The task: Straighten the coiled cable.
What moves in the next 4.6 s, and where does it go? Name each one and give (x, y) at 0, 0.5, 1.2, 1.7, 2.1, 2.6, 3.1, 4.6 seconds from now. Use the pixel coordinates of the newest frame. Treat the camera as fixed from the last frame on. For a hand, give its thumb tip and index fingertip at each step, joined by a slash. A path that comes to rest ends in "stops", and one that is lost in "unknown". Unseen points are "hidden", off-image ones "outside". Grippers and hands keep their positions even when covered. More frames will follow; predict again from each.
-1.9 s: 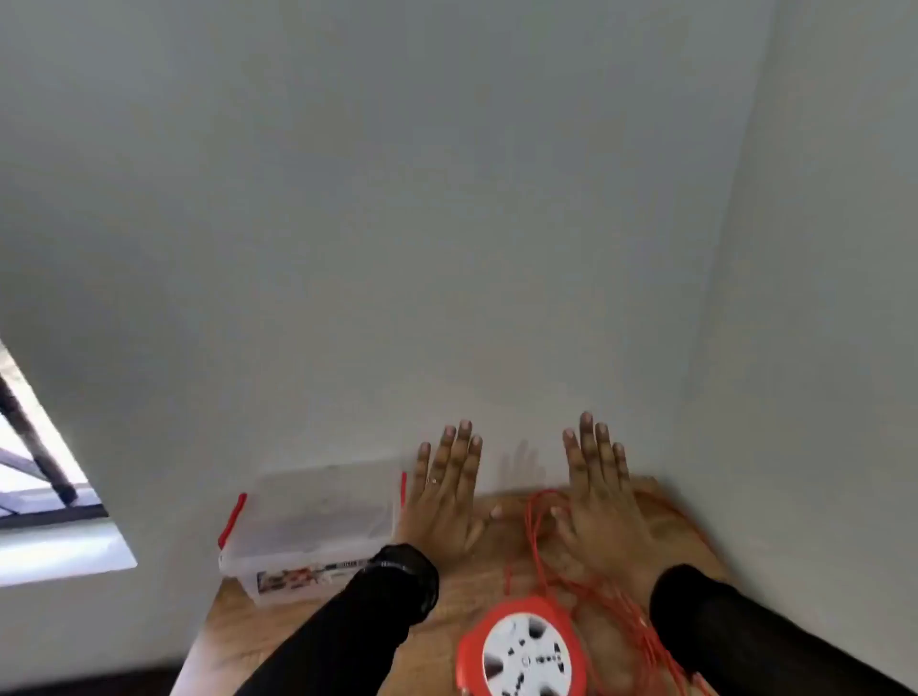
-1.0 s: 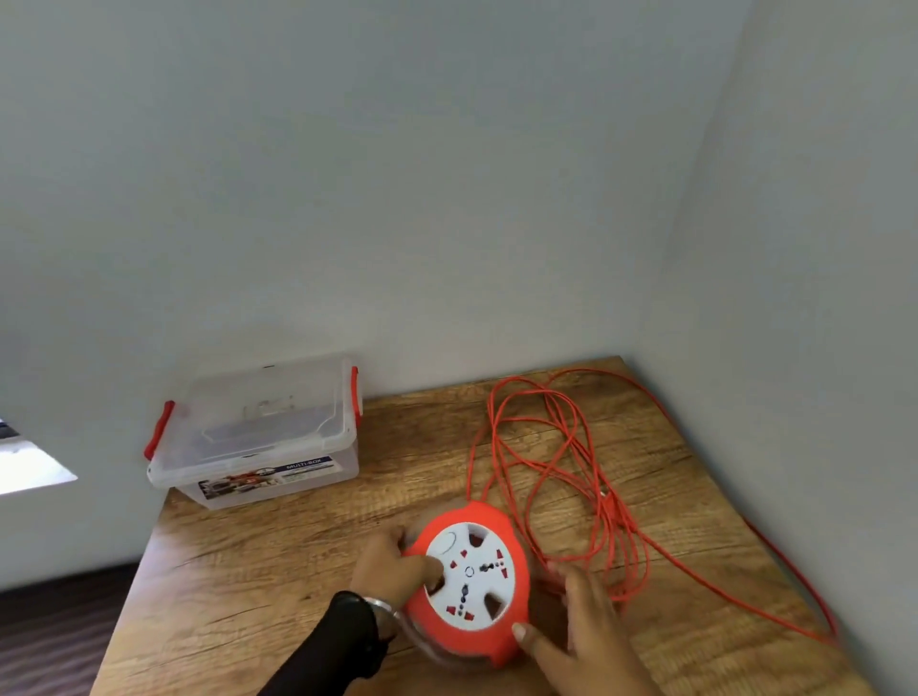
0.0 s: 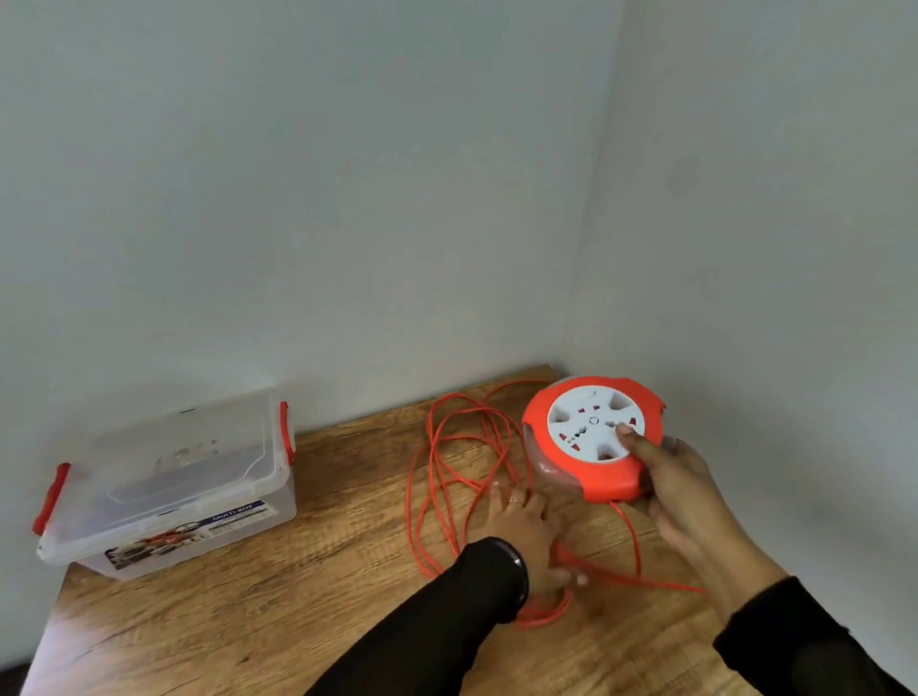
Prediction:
red and white extension reel: (592, 435) (473, 527) (448, 533) (466, 498) (454, 518) (461, 533) (476, 521) (477, 549)
long red cable: (473, 495) (318, 584) (208, 650) (238, 640) (246, 661) (249, 646) (257, 669) (291, 625)
left hand: (579, 577)/(560, 519) (378, 672)/(369, 657) outside outside outside outside/(283, 679) (510, 624)/(511, 638) (461, 593)/(450, 549)
right hand: (617, 430)/(613, 426) (490, 517)/(491, 502) (467, 517)/(462, 499) (486, 487)/(480, 473) (477, 488)/(468, 485) (485, 534)/(477, 518) (492, 522)/(480, 521) (487, 561)/(441, 543)

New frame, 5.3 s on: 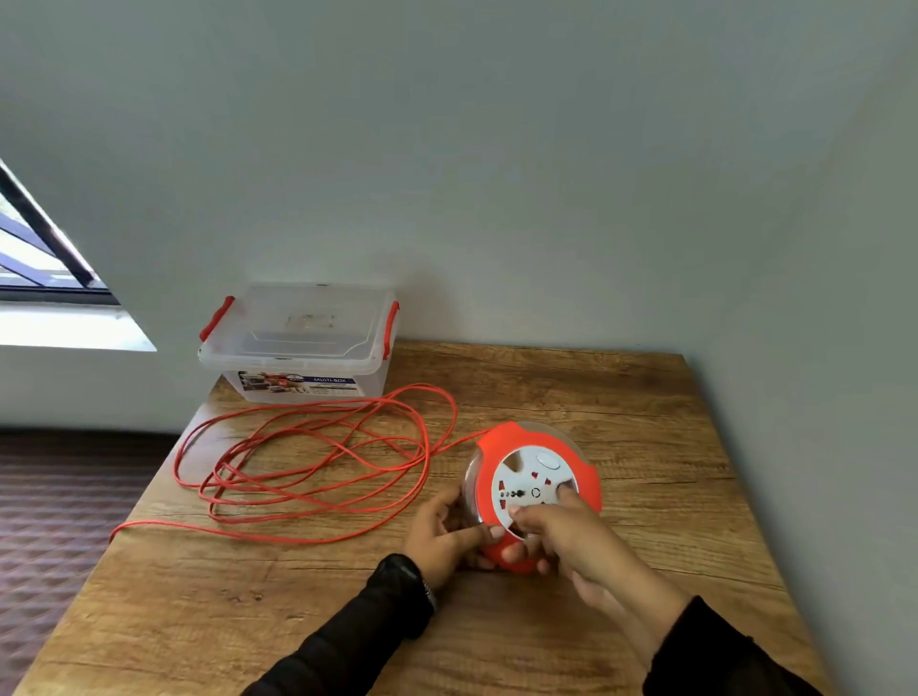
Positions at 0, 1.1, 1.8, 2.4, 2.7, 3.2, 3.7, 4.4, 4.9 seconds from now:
red and white extension reel: (532, 492) (521, 503) (548, 507) (580, 523) (584, 515) (611, 527) stops
long red cable: (316, 466) (316, 466) (316, 466) (350, 470) (350, 471) (358, 473) (360, 481) (323, 459) (328, 490)
left hand: (502, 537)/(490, 502) (503, 542)/(496, 503) (522, 543)/(506, 515) (430, 476)/(430, 459) (427, 462)/(426, 447) (444, 424)/(447, 434) (400, 391)/(404, 405) (251, 413)/(248, 429) (253, 514)/(250, 500)
right hand: (509, 513)/(529, 493) (536, 520)/(493, 481) (516, 500)/(547, 449) (568, 511)/(557, 464) (567, 499)/(570, 468) (528, 478)/(516, 448) (439, 464)/(447, 472) (492, 377)/(511, 399) (446, 426)/(470, 437)

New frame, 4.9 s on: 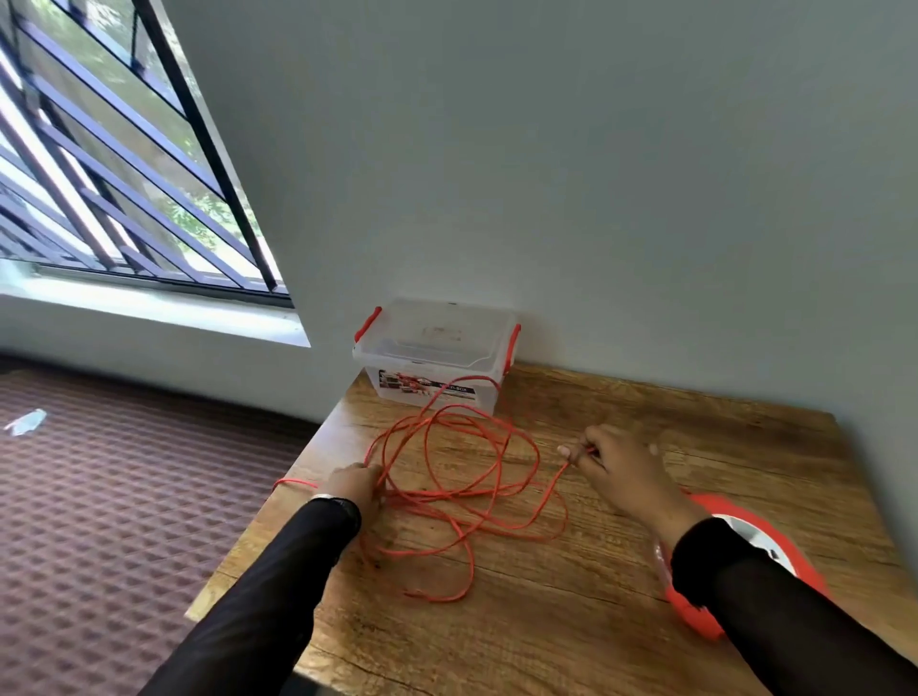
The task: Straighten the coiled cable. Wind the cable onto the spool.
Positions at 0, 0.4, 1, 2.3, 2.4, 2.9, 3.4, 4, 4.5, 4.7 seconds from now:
red and white extension reel: (739, 560) (739, 560) (739, 560) (704, 579) (700, 579) (691, 568) (698, 584) (722, 599) (738, 579) (731, 574)
long red cable: (452, 481) (564, 505) (479, 490) (461, 490) stops
left hand: (379, 493)/(377, 481) (554, 526)/(554, 530) (390, 420)/(394, 424) (657, 556)/(634, 534) (656, 572)/(633, 535) (648, 570)/(629, 532) (670, 671)/(649, 510) (703, 693)/(654, 517) (765, 683)/(647, 515) (759, 690)/(648, 520)
right hand: (561, 444)/(583, 460) (618, 411)/(636, 434) (710, 362)/(699, 393) (712, 556)/(728, 523) (709, 565)/(718, 524) (712, 592)/(663, 582) (697, 602)/(653, 592) (710, 610)/(652, 584) (686, 581)/(692, 531) (672, 568)/(695, 542)

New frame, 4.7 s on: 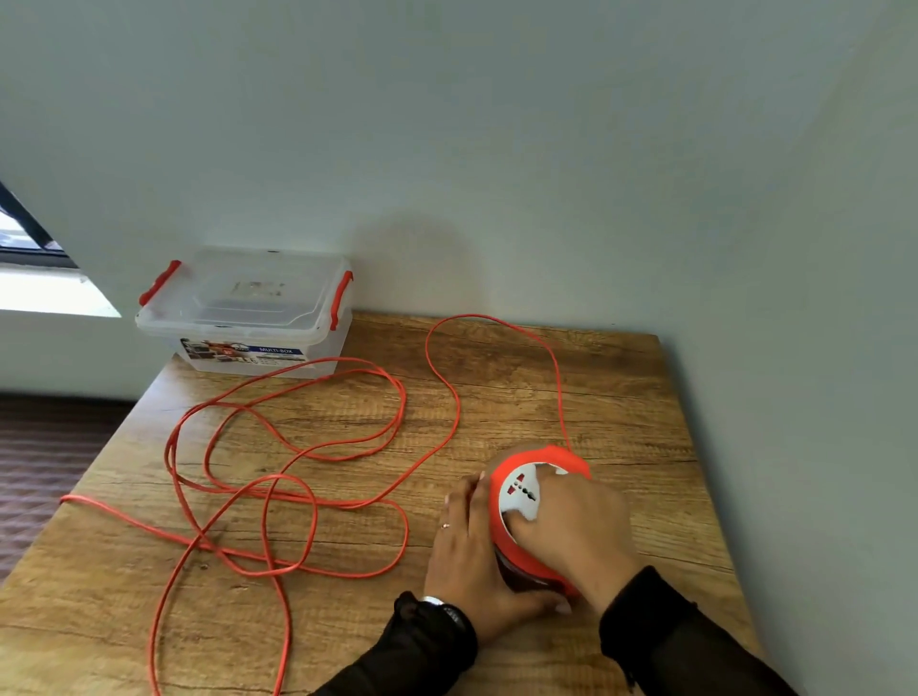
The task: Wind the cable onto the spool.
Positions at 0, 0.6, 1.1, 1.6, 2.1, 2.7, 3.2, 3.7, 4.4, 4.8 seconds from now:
red and white extension reel: (542, 512) (534, 510) (535, 512) (537, 517) (537, 526) (544, 537) (543, 530) (538, 504) (565, 497) (565, 517)
long red cable: (287, 471) (287, 471) (287, 471) (287, 471) (287, 471) (287, 471) (287, 471) (287, 471) (267, 474) (269, 475)
left hand: (574, 604)/(487, 464) (551, 598)/(474, 451) (562, 594)/(480, 460) (556, 603)/(484, 461) (530, 605)/(493, 455) (520, 612)/(498, 460) (524, 607)/(495, 457) (575, 579)/(479, 460) (460, 432)/(409, 392) (452, 473)/(419, 420)
right hand: (511, 505)/(536, 474) (548, 512)/(495, 484) (521, 520)/(511, 461) (557, 500)/(553, 491) (564, 535)/(538, 542) (574, 528)/(535, 557) (561, 537)/(499, 528) (519, 493)/(538, 458) (558, 503)/(550, 435) (554, 513)/(547, 464)

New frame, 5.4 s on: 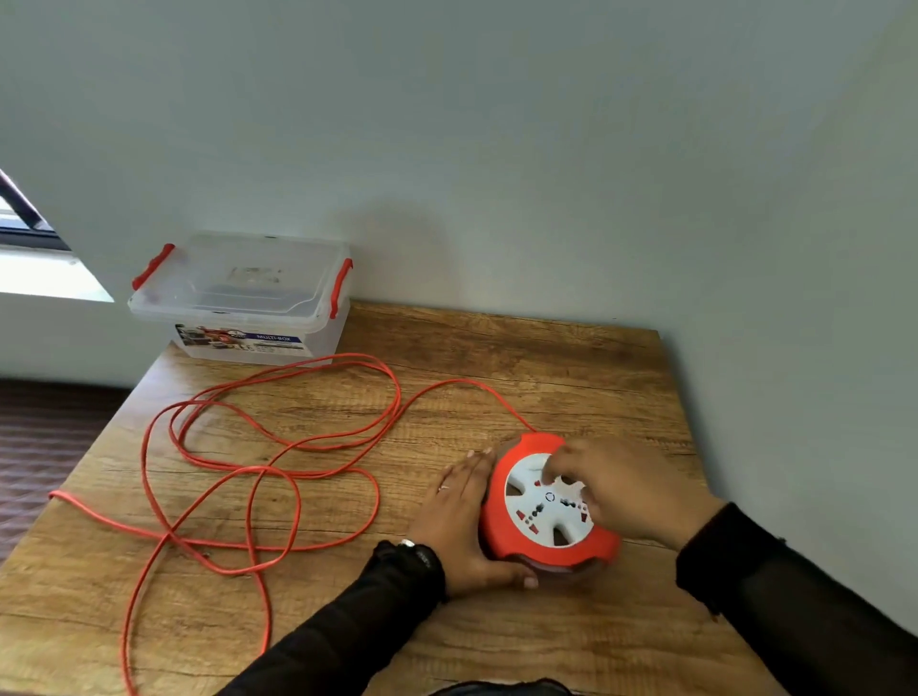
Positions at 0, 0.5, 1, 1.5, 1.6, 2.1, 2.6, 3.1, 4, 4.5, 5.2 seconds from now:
red and white extension reel: (548, 505) (551, 517) (550, 516) (551, 516) (552, 516) (549, 506) (545, 512) (541, 509) (545, 514) (550, 516) (526, 497)
left hand: (541, 581)/(494, 444) (534, 587)/(500, 447) (534, 587)/(498, 449) (536, 587)/(497, 449) (538, 586)/(497, 449) (577, 586)/(489, 467) (546, 593)/(488, 456) (558, 590)/(483, 457) (554, 598)/(484, 464) (553, 595)/(487, 463) (554, 580)/(470, 459)
right hand: (579, 484)/(537, 472) (578, 510)/(549, 533) (587, 511)/(551, 542) (569, 507)/(516, 525) (564, 509)/(510, 519) (551, 511)/(516, 464) (544, 527)/(506, 471) (548, 486)/(560, 496) (573, 518)/(530, 522) (570, 518)/(517, 522) (502, 480)/(536, 452)

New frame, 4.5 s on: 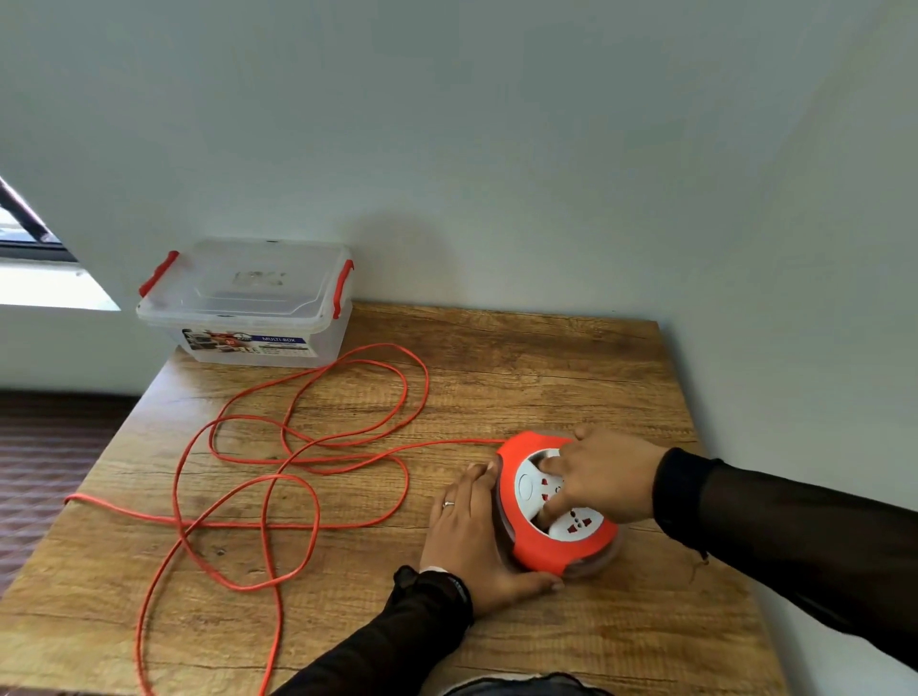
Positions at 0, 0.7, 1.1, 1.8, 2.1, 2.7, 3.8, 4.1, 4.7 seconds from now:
red and white extension reel: (555, 504) (531, 487) (539, 488) (539, 489) (530, 482) (549, 444) (522, 400) (524, 426) (532, 398)
left hand: (560, 581)/(492, 455) (561, 566)/(475, 452) (558, 567)/(476, 453) (559, 569)/(478, 454) (559, 559)/(474, 452) (518, 476)/(496, 468) (491, 419)/(479, 413) (484, 415)/(484, 403) (499, 408)/(490, 394)
right hand: (575, 505)/(523, 512) (507, 471)/(540, 443) (542, 457)/(546, 444) (556, 496)/(499, 478) (518, 486)/(512, 441) (525, 462)/(535, 394) (550, 428)/(548, 394) (523, 452)/(491, 388) (504, 407)/(532, 354)

